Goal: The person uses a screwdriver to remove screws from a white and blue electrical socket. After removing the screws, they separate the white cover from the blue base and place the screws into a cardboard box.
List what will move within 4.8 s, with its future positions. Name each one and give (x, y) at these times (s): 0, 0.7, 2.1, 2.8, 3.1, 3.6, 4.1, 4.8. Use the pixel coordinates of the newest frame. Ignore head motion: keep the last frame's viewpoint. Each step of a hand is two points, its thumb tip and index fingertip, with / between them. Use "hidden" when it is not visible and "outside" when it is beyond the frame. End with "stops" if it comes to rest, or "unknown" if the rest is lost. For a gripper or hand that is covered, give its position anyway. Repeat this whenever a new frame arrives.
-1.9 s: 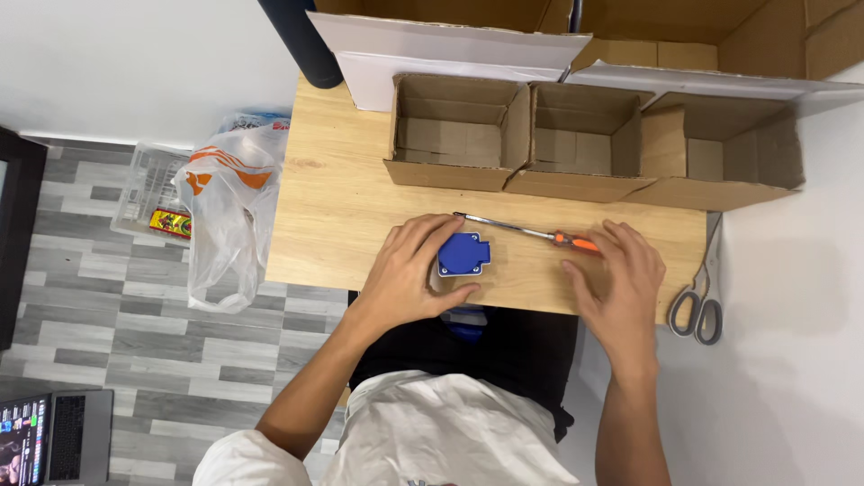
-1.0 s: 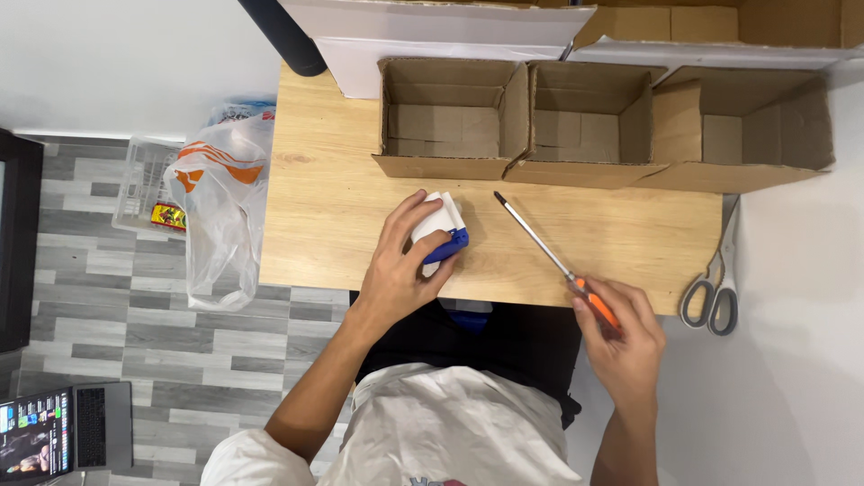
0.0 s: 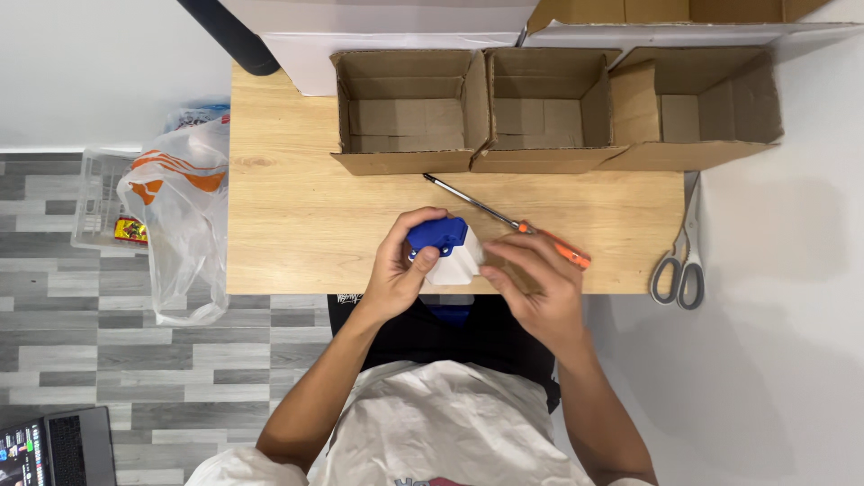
small round white cap: hidden hidden (481, 254) (481, 252) (481, 253) (545, 188) (534, 125) (534, 125)
left hand: (434, 246)/(439, 209) (446, 256)/(447, 219) (441, 249)/(442, 212) (443, 248)/(442, 210) (443, 249)/(443, 211) (446, 249)/(443, 211) (469, 273)/(441, 220) (450, 263)/(438, 244)
right hand: (482, 265)/(489, 245) (478, 268)/(488, 239) (481, 264)/(481, 239) (485, 265)/(480, 243) (484, 264)/(480, 244) (539, 202)/(545, 185) (524, 233)/(528, 220) (529, 263)/(533, 246)

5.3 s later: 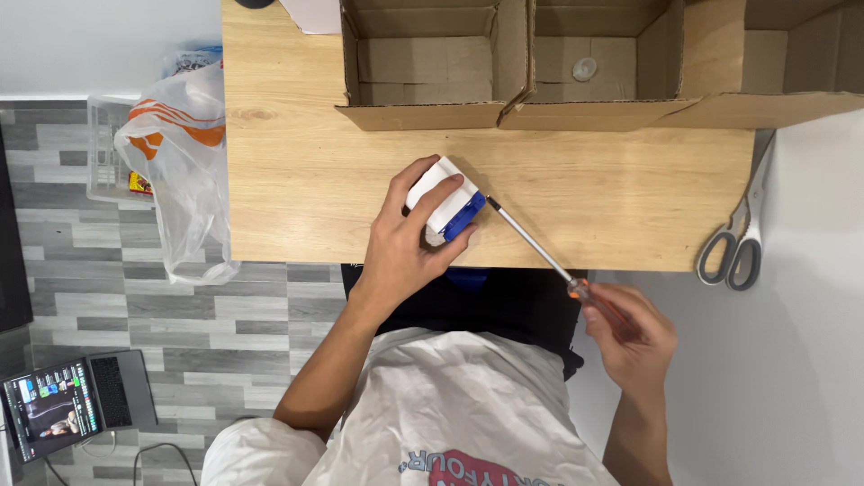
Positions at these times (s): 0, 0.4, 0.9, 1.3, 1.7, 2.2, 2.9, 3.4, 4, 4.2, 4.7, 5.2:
orange-handled screwdriver: (560, 270) (553, 276) (558, 277) (559, 279) (558, 281) (549, 285) (560, 281) stops
right hand: (582, 307)/(593, 289) (578, 309)/(583, 290) (592, 309)/(590, 287) (608, 308)/(587, 289) (599, 316)/(581, 293) (585, 320)/(574, 292) (613, 325)/(601, 301) (597, 330)/(600, 300) (603, 319)/(603, 296) (590, 328)/(605, 305) (602, 321)/(608, 301) (617, 311)/(599, 300)

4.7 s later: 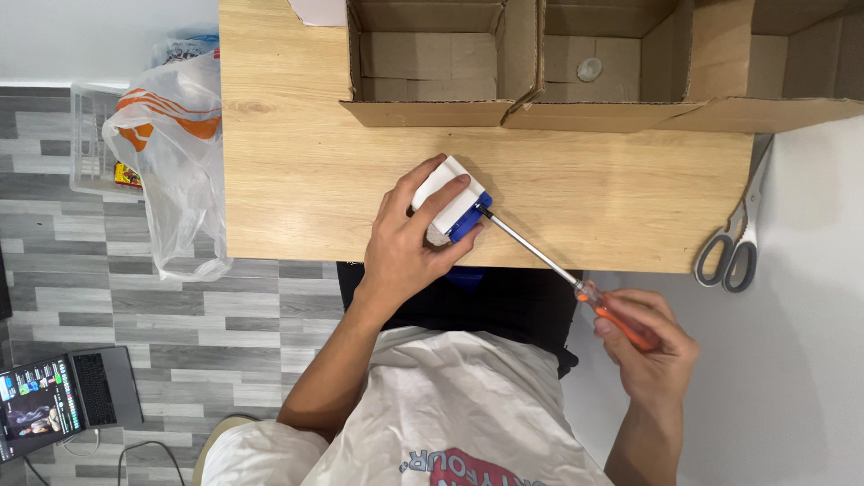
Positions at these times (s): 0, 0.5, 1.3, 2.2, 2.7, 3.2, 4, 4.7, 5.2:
small metal screw: (478, 207) (480, 208) (479, 206) (480, 208) (481, 207) (481, 208) (481, 206) (475, 237) (424, 83)
left hand: (481, 222)/(464, 181) (481, 224)/(466, 180) (481, 222)/(464, 178) (483, 223)/(464, 181) (483, 224)/(466, 181) (484, 223)/(469, 181) (486, 224)/(469, 180) (475, 237)/(478, 230) (433, 97)/(423, 79)
right hand: (603, 323)/(609, 304) (619, 314)/(600, 302) (619, 316)/(608, 295) (603, 326)/(626, 312) (617, 315)/(621, 296) (628, 306)/(609, 294) (621, 314)/(630, 294) (619, 326)/(623, 303) (622, 321)/(627, 300)

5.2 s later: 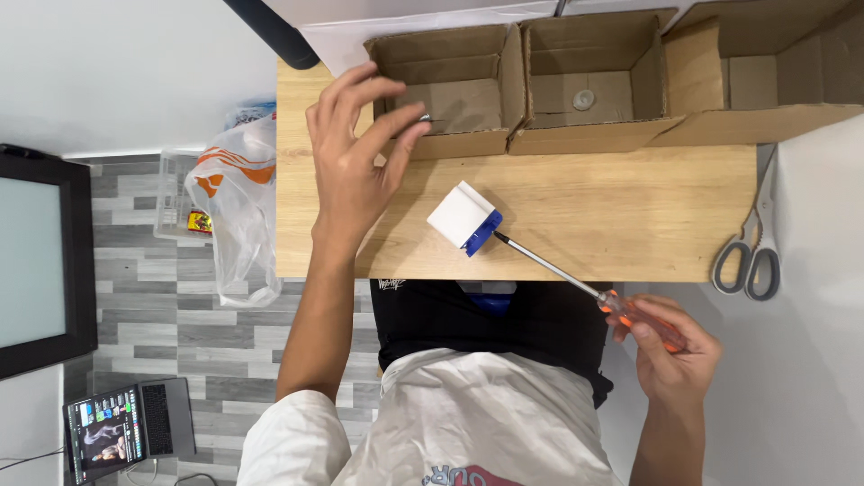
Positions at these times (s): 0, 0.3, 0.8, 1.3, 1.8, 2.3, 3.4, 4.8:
orange-handled screwdriver: (589, 289) (587, 296) (575, 302) stops
small metal screw: (425, 117) (409, 84) stops
left hand: (431, 127)/(422, 113) (454, 214)/(442, 188) (474, 252)/(461, 219) (477, 252)/(457, 224) stops
right hand: (634, 327)/(638, 306) (631, 328)/(633, 308) (617, 332)/(619, 313) (618, 327)/(618, 308) (622, 323)/(614, 304) (604, 333)/(622, 311) (605, 339)/(617, 309) (599, 336)/(612, 324)

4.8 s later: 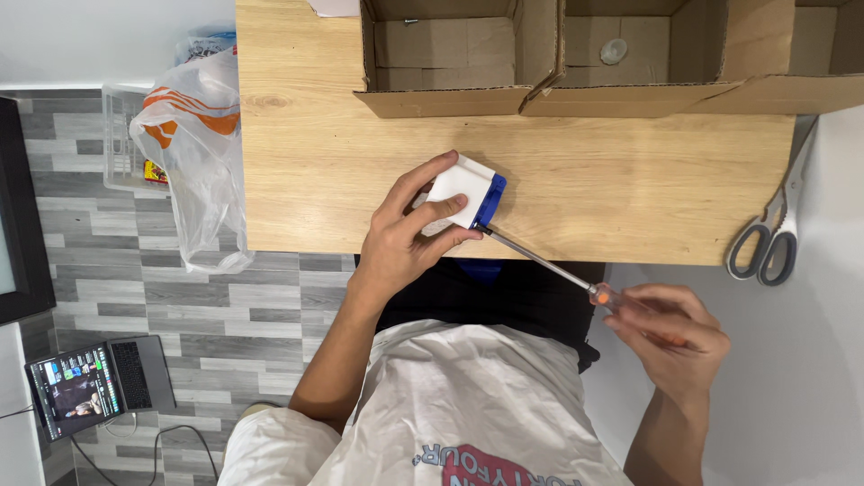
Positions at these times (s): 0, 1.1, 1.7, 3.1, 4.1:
right hand: (606, 323)/(623, 313) (641, 309)/(625, 294) (639, 310)/(627, 288) (649, 318)/(626, 296) (614, 322)/(630, 304)

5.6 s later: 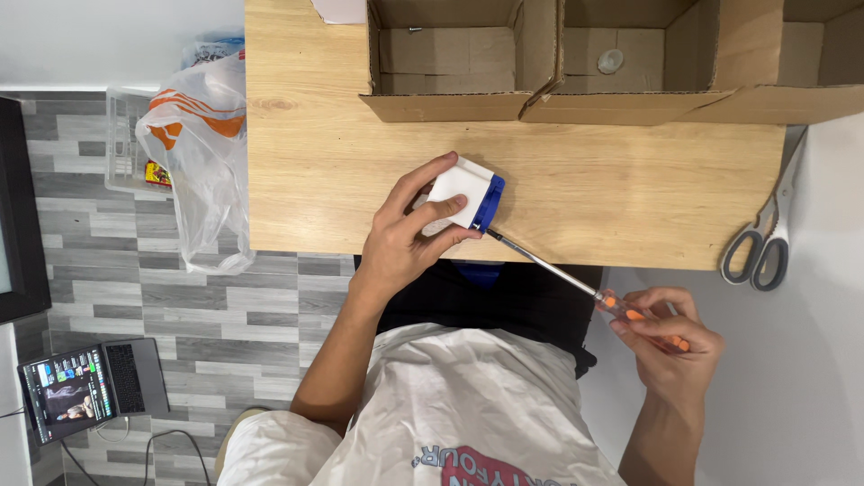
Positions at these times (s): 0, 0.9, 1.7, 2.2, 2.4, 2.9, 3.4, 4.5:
white and blue electrical socket: (467, 194) (467, 197) (468, 191) (470, 192) (472, 190) (474, 192) (476, 201) (479, 207)
orange-handled screwdriver: (587, 289) (585, 287) (578, 281) (581, 285) (587, 286) (596, 292) (610, 284) (606, 278)
small metal screw: (477, 227) (477, 227) (473, 224) hidden hidden hidden (438, 87) hidden
left hand: (478, 235)/(462, 205) (479, 236)/(463, 206) (474, 224)/(470, 212) (472, 223)/(478, 231) (476, 221)/(481, 228) (483, 230)/(488, 232) (418, 104)/(430, 101) (469, 192)/(477, 169)
right hand: (615, 331)/(634, 328) (627, 325)/(631, 310) (621, 326)/(633, 303) (620, 328)/(634, 307) (622, 329)/(638, 314) (638, 334)/(653, 323) (658, 328)/(677, 318) (662, 317)/(667, 301)

